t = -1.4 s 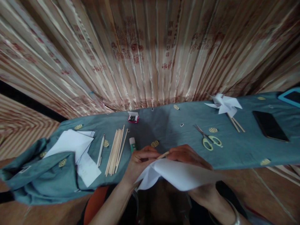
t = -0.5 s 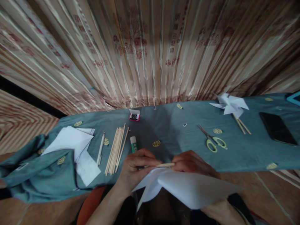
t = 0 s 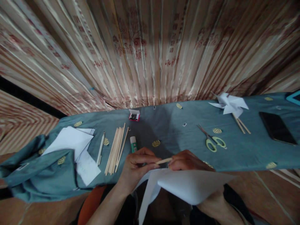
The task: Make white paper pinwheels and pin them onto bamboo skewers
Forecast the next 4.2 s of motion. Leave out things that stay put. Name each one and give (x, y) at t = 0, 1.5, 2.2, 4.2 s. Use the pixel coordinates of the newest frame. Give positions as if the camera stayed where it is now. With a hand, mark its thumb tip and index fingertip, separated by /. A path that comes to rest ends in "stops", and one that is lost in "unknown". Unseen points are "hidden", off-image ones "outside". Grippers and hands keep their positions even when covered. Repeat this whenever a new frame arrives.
white paper pinwheel: (166, 181) (165, 181) (166, 179) (157, 186)
bamboo skewer: (157, 163) (157, 164) (157, 165) outside
left hand: (161, 166)/(161, 160) (163, 166)/(163, 162) (163, 167)/(163, 161) (158, 188)/(155, 184)
right hand: (171, 179)/(171, 176) (172, 172)/(170, 174) (180, 174)/(171, 175) (161, 193)/(164, 182)

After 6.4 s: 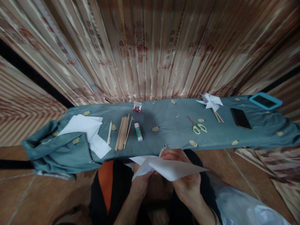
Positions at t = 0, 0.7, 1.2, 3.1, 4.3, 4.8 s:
white paper pinwheel: (158, 166) (159, 166) (159, 166) hidden (158, 145) (162, 156)
bamboo skewer: hidden (160, 155) (160, 156) (158, 171) (160, 170) (163, 165)

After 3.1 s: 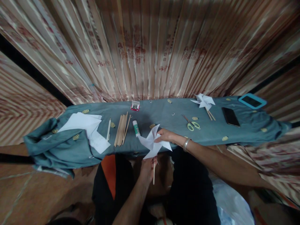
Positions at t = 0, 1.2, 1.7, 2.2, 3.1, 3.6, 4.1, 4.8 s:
white paper pinwheel: hidden (155, 141) (158, 150) (163, 150) (163, 151) (163, 150) (162, 147) (153, 145)
bamboo skewer: (154, 164) (157, 163) (159, 158) (164, 147) (164, 148) (164, 149) (159, 156) (152, 166)
left hand: (158, 153)/(154, 154) (159, 154)/(157, 154) (161, 151)/(158, 154) (161, 153)/(161, 157) (160, 158)/(159, 157) (161, 156)/(158, 158) unknown

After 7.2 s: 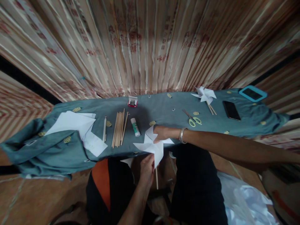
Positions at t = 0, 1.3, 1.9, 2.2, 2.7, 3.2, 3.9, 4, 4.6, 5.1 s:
bamboo skewer: (157, 170) (158, 169) (159, 167) (161, 166) (153, 168) (156, 168) (165, 166) (166, 167) (165, 169) (163, 168)
left hand: (158, 154)/(158, 155) (162, 161)/(162, 160) (161, 158)/(164, 159) (162, 156)/(166, 156) (158, 158)/(161, 162) (160, 158)/(164, 160) (161, 152)/(167, 155) (162, 151)/(167, 154) (162, 152)/(167, 154) (163, 155)/(167, 153)

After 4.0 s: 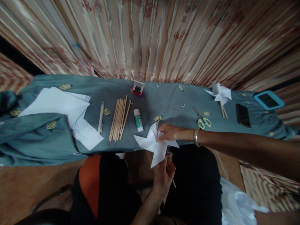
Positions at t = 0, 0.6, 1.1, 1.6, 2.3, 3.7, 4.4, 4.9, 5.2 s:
white paper pinwheel: (157, 141) (156, 140) (161, 140) (159, 118) (165, 79) (170, 93) (177, 95) (179, 94) (180, 94)
bamboo skewer: (169, 171) (168, 173) (167, 174) (165, 154) (164, 111) (166, 116) (166, 117) (165, 114) (165, 113)
left hand: (168, 154)/(171, 155) (168, 155)/(171, 155) (171, 161)/(172, 156) (172, 142)/(171, 138) (170, 100)/(169, 103) (174, 107)/(170, 110) (172, 112)/(170, 114) (170, 109)/(169, 114) (169, 107)/(168, 112)
right hand: (158, 141)/(162, 141) (157, 141)/(160, 141) (160, 141)/(163, 141) (192, 124)/(182, 121) (160, 117)/(159, 121) (176, 93)/(173, 94) (180, 95)/(178, 98) (184, 94)/(180, 98) (184, 94)/(181, 96)

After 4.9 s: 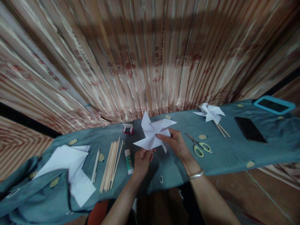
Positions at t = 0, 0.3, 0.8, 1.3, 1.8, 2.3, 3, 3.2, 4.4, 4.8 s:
white paper pinwheel: (155, 134) (156, 134) (167, 134) (159, 156) (163, 163) (166, 164) (163, 189) (160, 188) (165, 171) (168, 170)
bamboo skewer: (151, 153) (150, 152) (146, 140) (150, 145) (155, 150) (159, 151) (152, 153) (147, 150) (159, 160) (164, 159)
left hand: (154, 147)/(155, 151) (152, 146)/(154, 150) (149, 144)/(150, 144) unknown
right hand: (157, 135)/(159, 136) (157, 135)/(159, 134) (169, 134)/(168, 133) (162, 159)/(160, 152) (173, 160)/(167, 159) (173, 161)/(169, 158) (172, 183)/(166, 174) (164, 176)/(161, 181) (172, 170)/(169, 163) (174, 166)/(171, 162)

